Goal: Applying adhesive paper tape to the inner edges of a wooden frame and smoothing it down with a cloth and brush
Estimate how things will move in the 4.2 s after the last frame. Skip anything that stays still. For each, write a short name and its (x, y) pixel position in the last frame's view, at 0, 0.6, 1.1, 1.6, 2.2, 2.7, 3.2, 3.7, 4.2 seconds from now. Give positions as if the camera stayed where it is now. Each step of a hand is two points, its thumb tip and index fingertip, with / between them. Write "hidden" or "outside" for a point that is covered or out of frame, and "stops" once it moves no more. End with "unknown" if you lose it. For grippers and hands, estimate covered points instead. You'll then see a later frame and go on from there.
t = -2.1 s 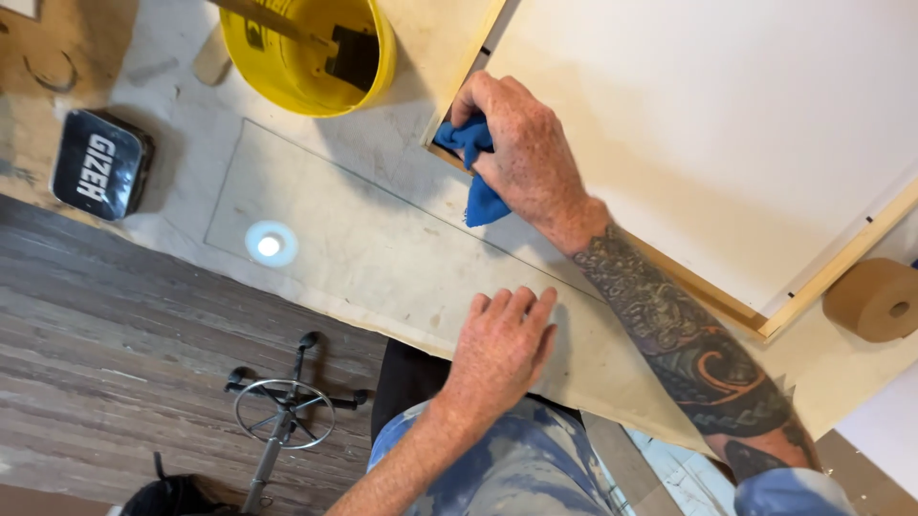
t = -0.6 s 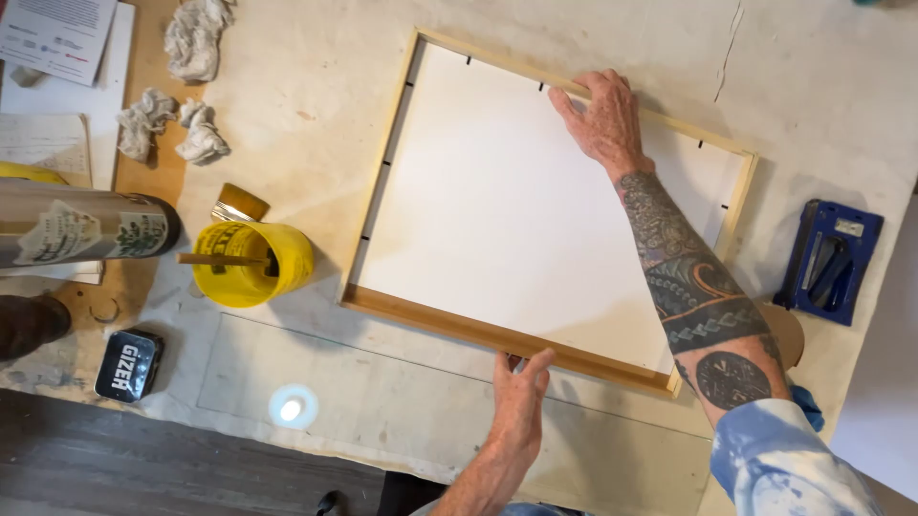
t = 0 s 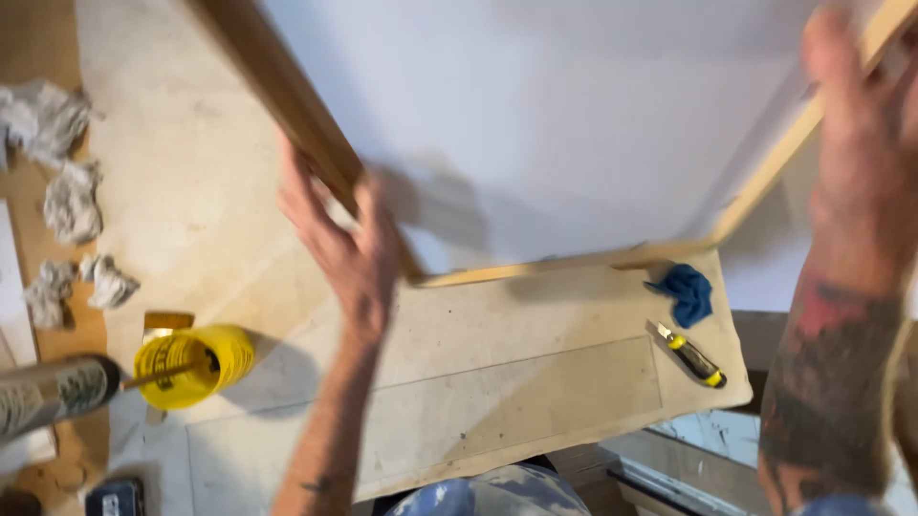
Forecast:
wooden frame with white backing: (559, 100) (469, 229) (432, 238) (434, 241) (431, 250) stops
roll of brown paper tape: (635, 241) (635, 241) (635, 241) (635, 241) (635, 241) (635, 241) (665, 248) (555, 389) (435, 403)
left hand: (376, 184)/(290, 136) (510, 102)/(509, 106) (433, 134)/(437, 139) (433, 144)/(433, 143) (423, 190)/(417, 157) (665, 299)/(639, 260) (676, 287)/(664, 216) (566, 400)/(513, 375) (373, 409)/(377, 403)
right hand: (831, 16)/(822, 14) (502, 390)/(496, 380) (472, 358)/(488, 376) (483, 363)/(478, 364) (509, 369)/(493, 359) (628, 381)/(613, 375) (673, 353)/(685, 334) (555, 416)/(556, 363) (430, 440)/(435, 379)

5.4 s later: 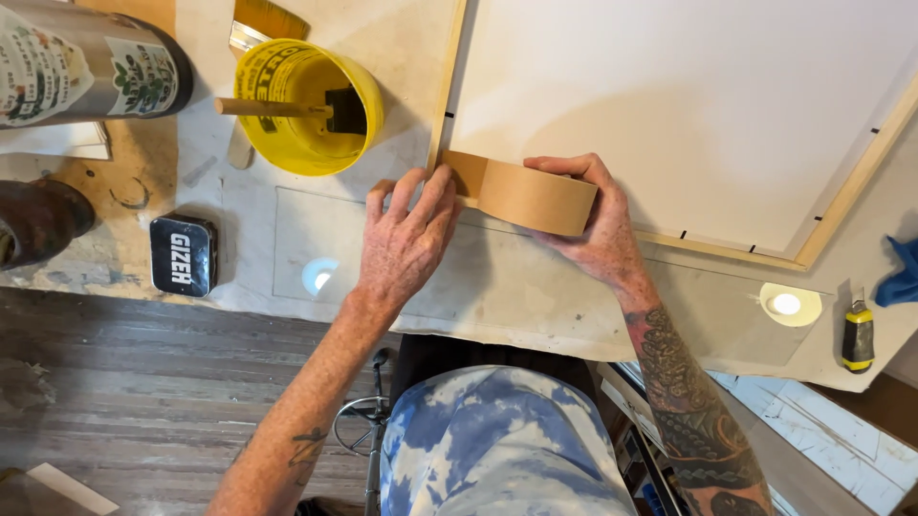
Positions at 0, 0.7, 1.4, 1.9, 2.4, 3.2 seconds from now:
roll of brown paper tape: (536, 198) (535, 197) (537, 195) (540, 202) (875, 288) (906, 282)
strip of brown paper tape: hidden hidden hidden hidden (633, 218) (662, 226)
left hand: (454, 196)/(451, 183) (449, 195)/(449, 186) (448, 193)/(448, 183) (452, 195)/(452, 183) (468, 198)/(469, 192) (447, 204)/(450, 190)
right hand: (519, 232)/(542, 168) (517, 231)/(538, 169) (518, 229)/(540, 168) (529, 230)/(557, 172) (846, 310)/(898, 262) (887, 298)/outside

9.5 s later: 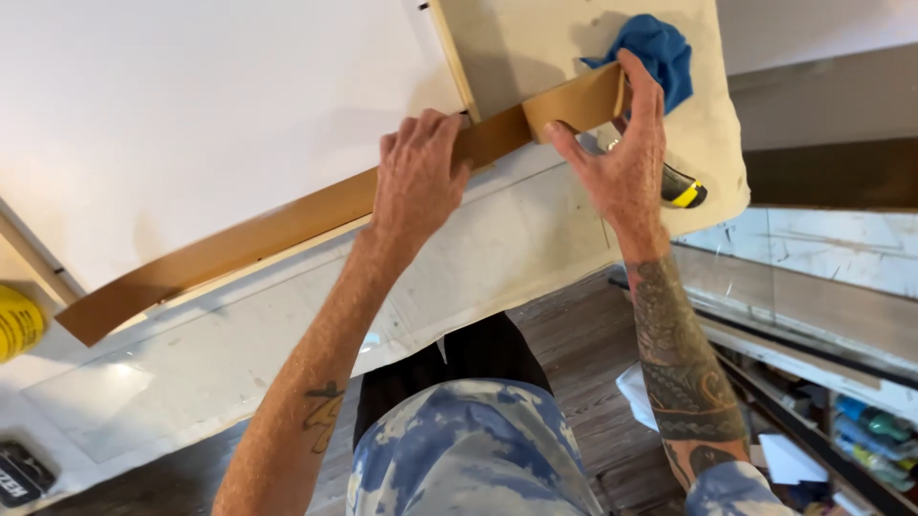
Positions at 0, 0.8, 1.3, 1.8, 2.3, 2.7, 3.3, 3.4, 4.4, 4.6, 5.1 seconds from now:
roll of brown paper tape: (577, 103) (557, 126) (567, 97) stops
black and yellow utility knife: (677, 186) (677, 186) (677, 186) (677, 186) (677, 186) (677, 186) (677, 186) (677, 186) (677, 186) (656, 175) (709, 213)
strip of brown paper tape: (273, 232) (591, 322) (600, 237) (561, 266) (558, 271) (568, 284) (551, 313) (550, 313) (552, 303) (552, 289) (567, 278)
left hand: (465, 168)/(461, 124) (591, 335)/(583, 321) (597, 254)/(588, 236) (591, 164)/(585, 147) (588, 149)/(581, 149) (594, 182)/(594, 181) (590, 200)/(601, 190) (584, 200)/(590, 200) (553, 210)/(554, 203) (542, 203)/(542, 163) (545, 177)/(536, 167)
right hand: (556, 130)/(626, 58) (572, 99)/(559, 73) (603, 240)/(606, 193) (596, 166)/(596, 157) (610, 148)/(597, 148) (594, 186)/(604, 176) (592, 201)/(601, 195) (593, 204)/(602, 198) (651, 213)/(665, 193) (640, 197)/(665, 155) (683, 218)/(690, 197)

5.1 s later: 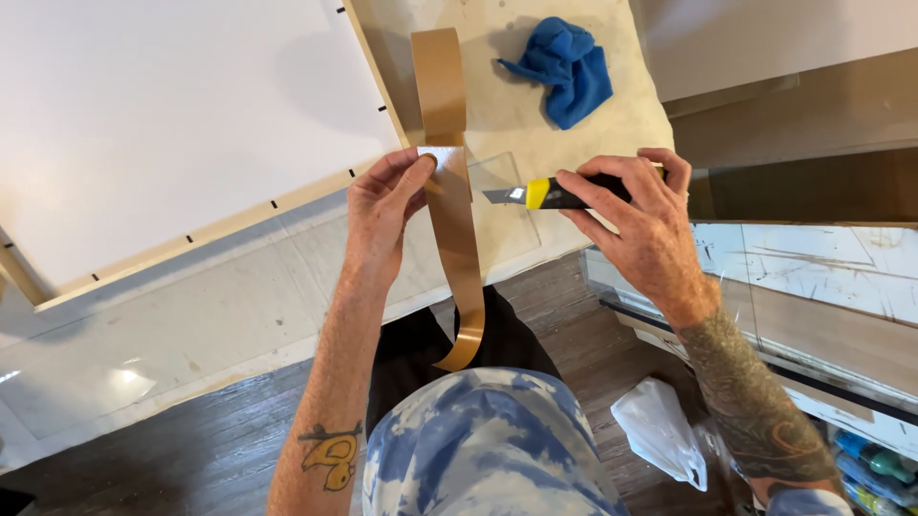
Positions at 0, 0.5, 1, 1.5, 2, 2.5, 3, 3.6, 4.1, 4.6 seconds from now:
black and yellow utility knife: (577, 192) (566, 190) (555, 146) (551, 137) (561, 131) (551, 140) (574, 129) (567, 176) (541, 149) (573, 137)
strip of brown paper tape: (459, 262) (461, 264) (468, 255) (464, 251) (463, 252) (460, 255) (456, 246) (465, 239) (462, 244) (457, 248)
left hand: (429, 160)/(426, 152) (442, 169)/(440, 157) (468, 181)/(461, 149) (468, 179)/(467, 159) (471, 184)/(472, 163) (472, 195)/(474, 172) (468, 202)/(470, 178) (438, 168)/(446, 182) (457, 188)/(469, 185) (461, 194)/(466, 182)
right hand: (564, 201)/(558, 176) (546, 199)/(536, 176) (541, 166)/(538, 129) (542, 150)/(534, 119) (555, 143)/(543, 113) (548, 155)/(532, 125) (576, 153)/(561, 113) (559, 195)/(553, 164) (533, 161)/(524, 135) (568, 158)/(569, 108)

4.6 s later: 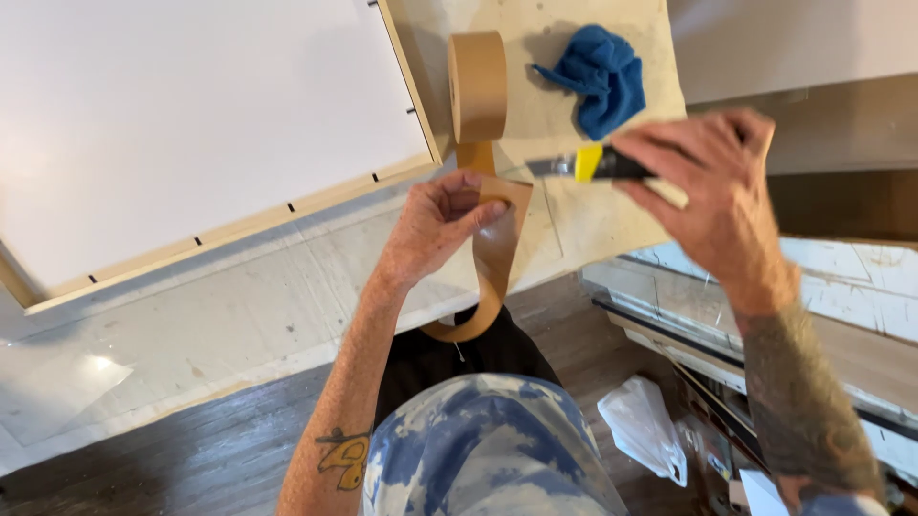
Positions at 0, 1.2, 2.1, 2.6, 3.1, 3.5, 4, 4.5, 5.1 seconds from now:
roll of brown paper tape: (478, 86) (478, 86) (478, 86) (488, 85) (483, 97) (503, 41) (511, 22) stops
black and yellow utility knife: (631, 161) (595, 176) (597, 177) (601, 197) (601, 197) (601, 197) (601, 197) (601, 197) hidden
strip of brown paper tape: (493, 265) (505, 265) (500, 244) (490, 213) (475, 218) (459, 200) (429, 260) (465, 421) (374, 355)
left hand: (501, 209)/(505, 197) (505, 209)/(495, 210) (475, 129)/(478, 101) (435, 74)/(437, 66) (463, 149)/(473, 140) (399, 129)/(408, 117) (353, 188)/(312, 141) (365, 312)/(385, 303) (225, 393)/(224, 390)
right hand: (617, 178)/(626, 129) (578, 196)/(568, 158) (575, 166)/(592, 127) (519, 23)/(497, 22) (486, 98)/(473, 44) (507, 41)/(546, 21) (434, 132)/(431, 71) (405, 329)/(391, 300) (556, 363)/(558, 332)

